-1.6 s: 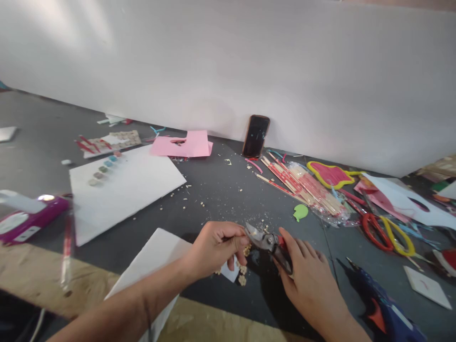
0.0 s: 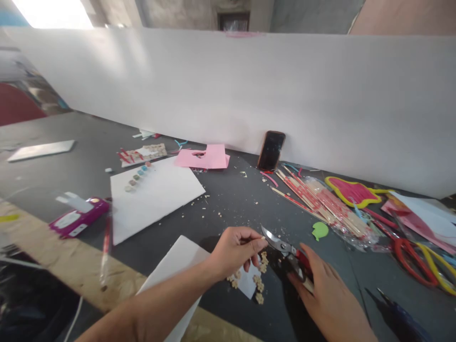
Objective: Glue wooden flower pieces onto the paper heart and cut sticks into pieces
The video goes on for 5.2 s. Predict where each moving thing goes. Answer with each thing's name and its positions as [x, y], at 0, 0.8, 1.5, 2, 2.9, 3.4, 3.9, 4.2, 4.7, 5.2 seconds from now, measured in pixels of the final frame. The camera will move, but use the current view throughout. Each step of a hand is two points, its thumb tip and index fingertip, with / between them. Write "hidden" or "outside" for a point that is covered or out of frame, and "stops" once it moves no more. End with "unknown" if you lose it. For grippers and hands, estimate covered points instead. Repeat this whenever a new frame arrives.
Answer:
red-handled pruning shears: [289, 253] [303, 216] [306, 218] [306, 218] [306, 218] [306, 218] [306, 218] [306, 218] [303, 210] [344, 247]
thin wooden stick: [256, 239] [231, 213] [230, 209] [232, 214] [236, 217] [239, 220] [240, 221] [241, 220] [245, 224] [247, 227]
blue hot glue gun: [403, 321] [403, 321] [403, 321] [403, 321] [403, 321] outside [421, 337] [413, 307] [407, 301] [407, 301]
left hand: [268, 240]/[266, 249] [236, 202]/[239, 209] [233, 199]/[238, 207] [239, 204]/[242, 212] [243, 211]/[245, 217] [245, 215]/[246, 221] [247, 217]/[247, 222] [247, 215]/[249, 222] [250, 218]/[253, 226] [251, 220]/[254, 228]
right hand: [294, 269]/[299, 247] [302, 230]/[311, 212] [254, 204]/[255, 197] [265, 228]/[265, 220] [284, 260]/[283, 247] outside outside [416, 299]/[421, 302] [301, 222]/[303, 213] [341, 237]/[332, 235]

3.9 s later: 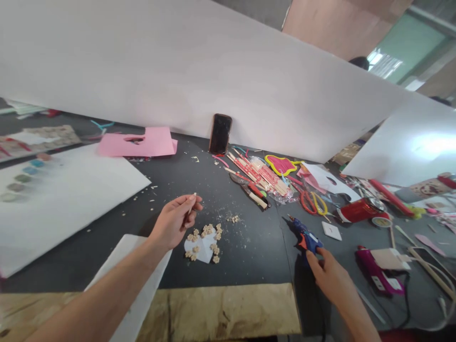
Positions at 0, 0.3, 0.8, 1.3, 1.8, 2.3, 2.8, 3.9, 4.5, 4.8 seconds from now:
red-handled pruning shears: [249, 188] [249, 188] [247, 183] [267, 201] [267, 193] [238, 210] [233, 212] [233, 219] stops
thin wooden stick: [192, 201] [193, 200] [197, 203] [200, 205] [200, 208] [202, 200] [204, 202] [203, 211] stops
blue hot glue gun: [305, 239] [302, 226] [299, 223] stops
left hand: [198, 197]/[200, 201] [198, 195]/[202, 200] [200, 196]/[205, 203] [202, 198]/[207, 205] [205, 202]/[208, 208] [205, 199]/[211, 202] [206, 202]/[210, 206] [209, 209]/[210, 219] [211, 209]/[211, 211] [211, 210]/[212, 216]
right hand: [308, 251]/[311, 251] [305, 222]/[308, 222] [247, 192]/[248, 185] [267, 196]/[264, 196] [266, 212]/[266, 209] [252, 225]/[240, 213] [252, 229]/[238, 216] [240, 229]/[240, 209] [247, 228]/[243, 212] [249, 231]/[240, 207]

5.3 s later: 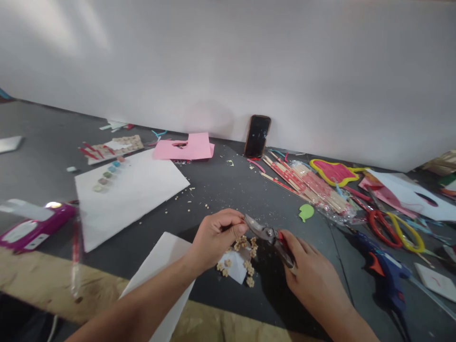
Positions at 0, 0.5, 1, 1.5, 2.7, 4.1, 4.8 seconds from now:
right hand: [289, 257]/[280, 234] [291, 254]/[282, 225] [288, 255]/[279, 224] [291, 256]/[281, 230] [295, 254]/[283, 226] [291, 257]/[280, 224] [293, 259]/[279, 231]

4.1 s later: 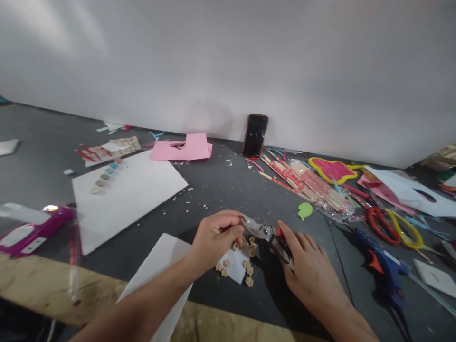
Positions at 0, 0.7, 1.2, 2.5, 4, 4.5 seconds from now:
left hand: [244, 227]/[243, 243] [245, 228]/[246, 231] [243, 227]/[246, 233] [241, 223]/[245, 236] [244, 224]/[243, 239] [243, 222]/[242, 240]
right hand: [290, 256]/[279, 223] [292, 257]/[278, 230] [291, 258]/[278, 224] [288, 263]/[272, 235] [287, 253]/[278, 222] [293, 262]/[277, 228]

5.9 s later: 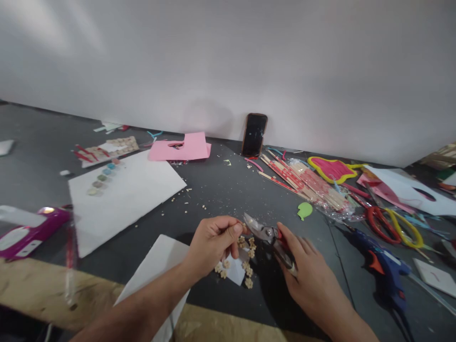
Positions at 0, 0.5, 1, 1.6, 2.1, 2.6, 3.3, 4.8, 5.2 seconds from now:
red-handled pruning shears: [270, 236] [270, 241] [271, 234] [270, 237] [270, 241] [271, 242] [291, 220] [298, 221] [298, 221]
thin wooden stick: [241, 225] [242, 224] [242, 224] [242, 226] [242, 226] [244, 225] [236, 213] [230, 209] [231, 209]
left hand: [242, 223]/[248, 234] [241, 224]/[246, 237] [246, 226]/[248, 228] [244, 226]/[243, 243] [244, 227]/[238, 250] [242, 227]/[247, 231] [237, 212]/[242, 217] [230, 207]/[236, 213] [230, 207]/[238, 211]
right hand: [285, 257]/[276, 225] [286, 262]/[273, 234] [288, 256]/[279, 225] [287, 260]/[276, 230] [289, 263]/[275, 235] [282, 265]/[272, 238] [290, 238]/[300, 216] [265, 223]/[267, 215] [290, 225]/[288, 224]

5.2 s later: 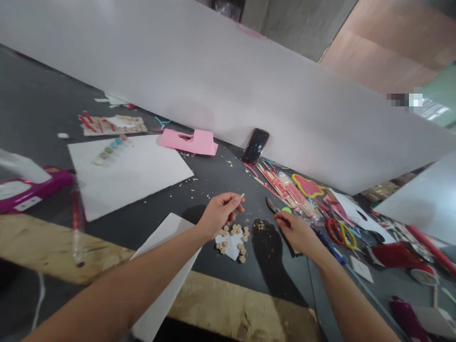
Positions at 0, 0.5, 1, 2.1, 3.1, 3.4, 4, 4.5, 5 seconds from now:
red-handled pruning shears: [281, 220] [283, 219] [330, 200] [292, 217] [260, 224] [260, 224] [263, 227] stops
thin wooden stick: [240, 199] [246, 207] [247, 208] [247, 206] [241, 207] [241, 208] [245, 213] stops
left hand: [242, 196]/[244, 201] [248, 210]/[249, 209] [250, 211]/[250, 210] [248, 205]/[249, 208] [245, 207]/[246, 211] [244, 209]/[246, 214] [249, 212]/[248, 221] [249, 214]/[249, 219] [249, 216]/[244, 227]
right hand: [276, 220]/[274, 220] [284, 227]/[285, 225] [337, 230]/[326, 212] [285, 236]/[283, 226] [273, 252]/[261, 232] [273, 253]/[261, 233] [264, 238]/[269, 224] [267, 238]/[269, 224] [267, 241]/[268, 221]

